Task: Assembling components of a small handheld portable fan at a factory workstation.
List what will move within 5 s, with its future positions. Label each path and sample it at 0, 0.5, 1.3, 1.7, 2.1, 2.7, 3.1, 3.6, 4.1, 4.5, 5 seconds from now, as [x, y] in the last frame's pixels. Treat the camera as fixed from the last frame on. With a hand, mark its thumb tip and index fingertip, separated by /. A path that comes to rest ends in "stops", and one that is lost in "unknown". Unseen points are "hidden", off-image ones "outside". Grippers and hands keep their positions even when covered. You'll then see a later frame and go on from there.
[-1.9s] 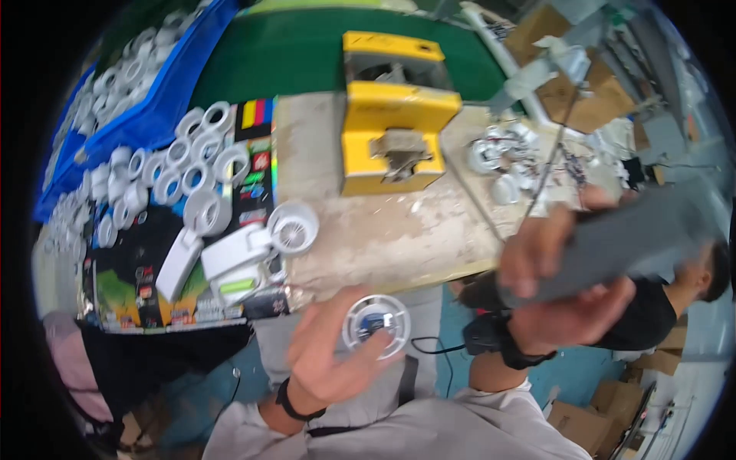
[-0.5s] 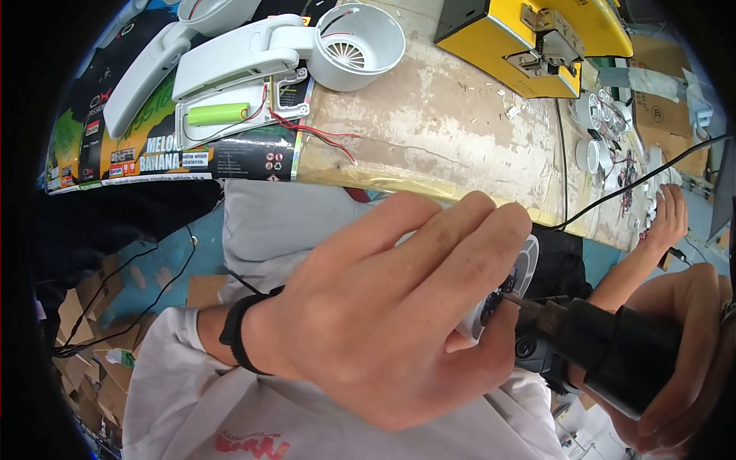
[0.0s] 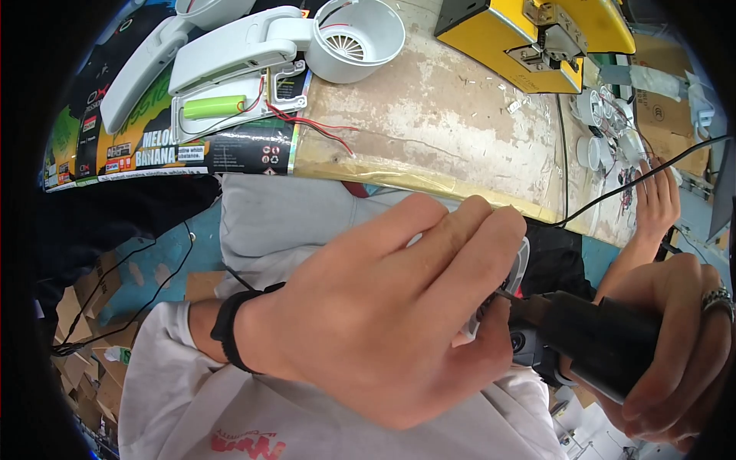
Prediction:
gray electric screwdriver: [604, 343] [613, 333] [653, 226] [655, 212] [651, 187] [687, 195] stops
round white motor housing with circuit board: [501, 282] [507, 296] [259, 148] [81, 98] hidden hidden hidden hidden hidden hidden hidden
white handle cover with green battery: hidden hidden hidden hidden [233, 82] [233, 82] [233, 82] [233, 82] [233, 82] [237, 80] [567, 38]
left hand: [463, 291]/[478, 283] [461, 306]/[499, 259] [294, 213]/[246, 146] unknown

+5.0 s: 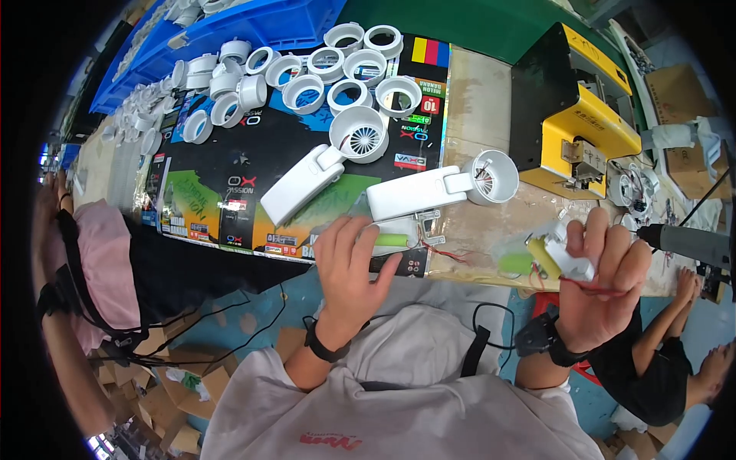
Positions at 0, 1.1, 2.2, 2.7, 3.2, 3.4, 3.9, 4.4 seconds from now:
white fan body with folding handle: [446, 186] [432, 178] [497, 231] [538, 302] [527, 311] [531, 307] [671, 319] [663, 285]
white handle cover with green battery: [397, 239] [673, 291] hidden hidden hidden hidden hidden hidden
white handle cover with green battery: [554, 258] [701, 293] hidden hidden hidden hidden hidden hidden
left hand: [395, 258]/[378, 227] [389, 210]/[398, 167] [447, 261]/[458, 230] [495, 336]/[513, 320] [503, 346]/[504, 322] [502, 346]/[505, 321] [423, 254]/[415, 225] [424, 254]/[433, 219]
right hand: [637, 303]/[605, 288] [703, 295]/[704, 279] [485, 367]/[481, 312] [577, 328]/[563, 271] [538, 341]/[572, 282] [531, 341]/[565, 280] [679, 328]/[689, 321] [664, 289]/[683, 287]

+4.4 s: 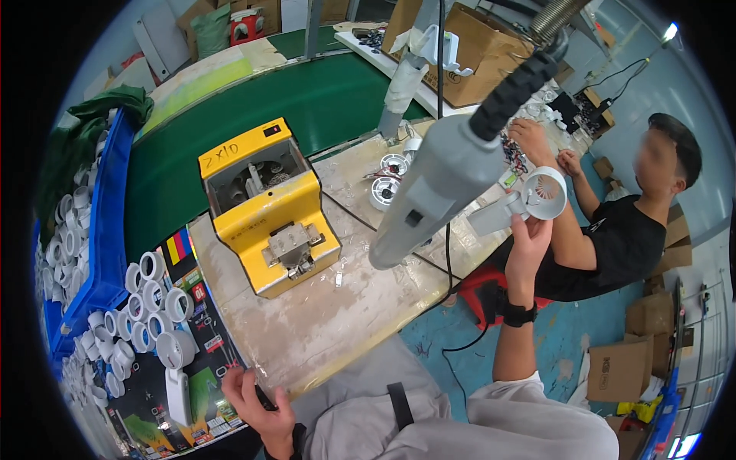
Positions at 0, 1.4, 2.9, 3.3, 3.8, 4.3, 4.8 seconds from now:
white fan body with folding handle: [520, 205] [503, 157] [501, 168] stops
round white motor housing with circuit board: [396, 230] [396, 230] [437, 226] [380, 382] [299, 414] [302, 413] [304, 423]
left hand: [273, 391]/[251, 370] [266, 382]/[250, 370] [262, 381]/[250, 369] [351, 444]/[289, 397] [342, 434]/[287, 378] [333, 418]/[290, 387] [341, 423]/[294, 390]
right hand: [514, 216]/[535, 188] [500, 141]/[509, 135] [426, 234]/[430, 216] [392, 394]/[389, 371] [359, 399]/[341, 398] [354, 404]/[341, 401] [318, 402]/[307, 397]

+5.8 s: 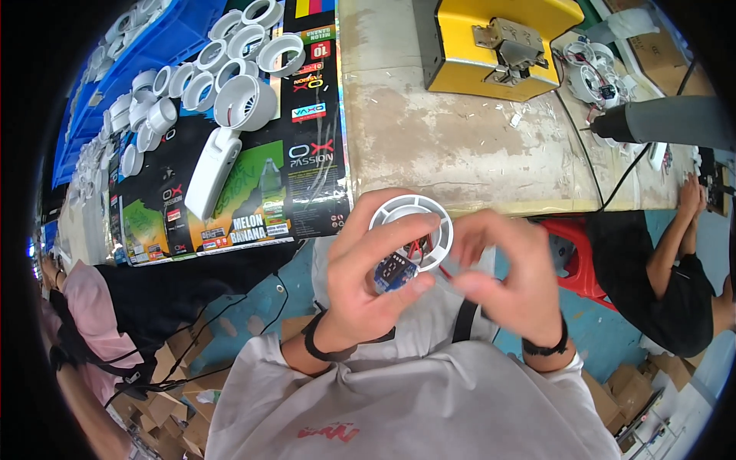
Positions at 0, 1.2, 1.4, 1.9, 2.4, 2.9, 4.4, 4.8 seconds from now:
gray electric screwdriver: [667, 121] [667, 121] [667, 121] [667, 121] [667, 121] [665, 89] [679, 73] [656, 37]
round white motor housing with circuit board: [409, 235] [440, 282] [444, 282] [441, 271] [435, 267] [437, 251] [383, 193] [385, 193]
left hand: [436, 280]/[429, 219] [465, 315]/[450, 227] [464, 306]/[453, 228] [462, 300]/[449, 252] [455, 301]/[443, 269] [452, 304]/[441, 254] [405, 237]/[386, 199] [407, 240]/[390, 200]
right hand: [450, 261]/[461, 246] [454, 287]/[439, 264] [452, 290]/[452, 262] [449, 293]/[449, 256] [446, 288]/[443, 256] [663, 103]/[661, 95] [722, 165]/[635, 14] unknown

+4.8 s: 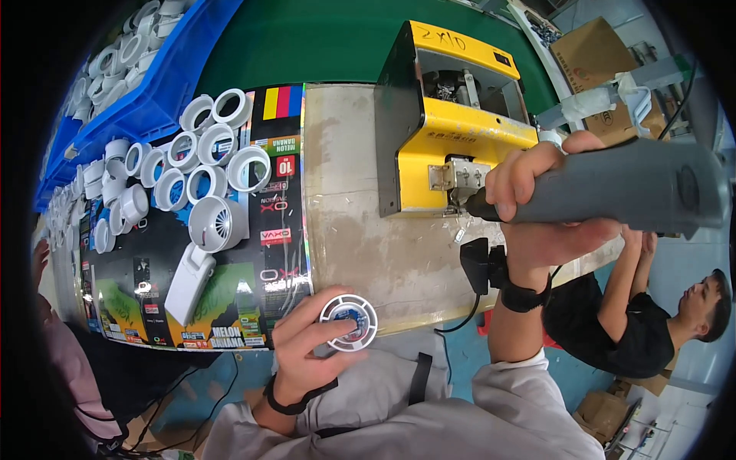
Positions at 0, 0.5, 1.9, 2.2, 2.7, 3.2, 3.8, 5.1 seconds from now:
gray electric screwdriver: [604, 187] [565, 375] [652, 234] stops
round white motor housing with circuit board: [347, 322] [388, 340] [228, 244] [229, 234] stops
round white motor housing with circuit board: hidden hidden [536, 185] [532, 182] [597, 241] [408, 380] [382, 353] [401, 402]
left hand: [366, 350]/[351, 324] [406, 368]/[394, 343] [256, 262]/[227, 248] [246, 267]/[219, 253] [247, 300]/[224, 296] [424, 408]/[407, 353] [391, 356]/[374, 351] [410, 427]/[409, 362]
right hand: [634, 245]/[567, 120] [620, 436]/[649, 332] [548, 212]/[566, 183] [531, 199]/[529, 167] [614, 243]/[608, 220] [521, 399]/[501, 329] [400, 367]/[395, 368] [413, 383]/[407, 377]

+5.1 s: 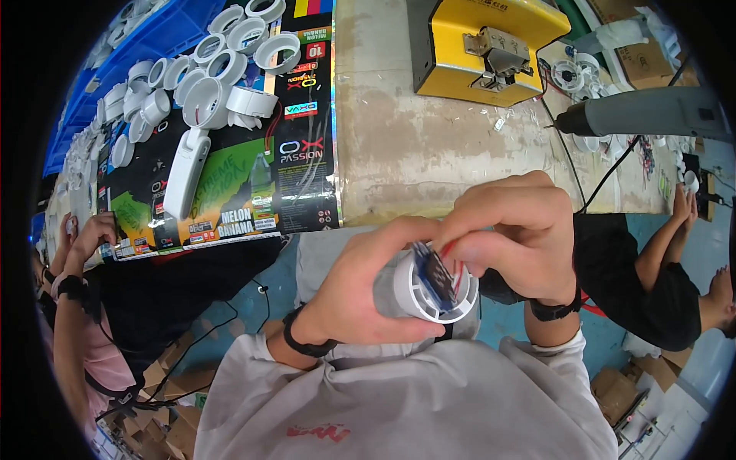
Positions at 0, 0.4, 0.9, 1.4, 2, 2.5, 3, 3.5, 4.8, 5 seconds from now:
gray electric screwdriver: [644, 114] [644, 114] [644, 114] [644, 114] [644, 114] [644, 114] [644, 114] [644, 114] [682, 124] [661, 62]
round white motor housing with circuit board: [431, 284] [430, 273] [406, 230] [423, 251] [426, 269] [420, 265] [428, 282] [428, 252] [378, 198] [367, 187]
left hand: [439, 331]/[443, 239] [417, 333]/[437, 229] [417, 290]/[417, 210] [433, 296]/[436, 223] [453, 304]/[438, 216] [447, 306]/[440, 215] [459, 313]/[438, 225] [444, 277]/[424, 214] [403, 227]/[383, 197] [391, 213]/[370, 184]
right hand: [450, 249]/[442, 240] [448, 248]/[438, 235] [433, 285]/[442, 256] [471, 255]/[469, 227] [444, 282]/[438, 255] [428, 311]/[425, 273] [436, 308]/[426, 262] [431, 277]/[434, 236] [700, 142]/[674, 87] unknown

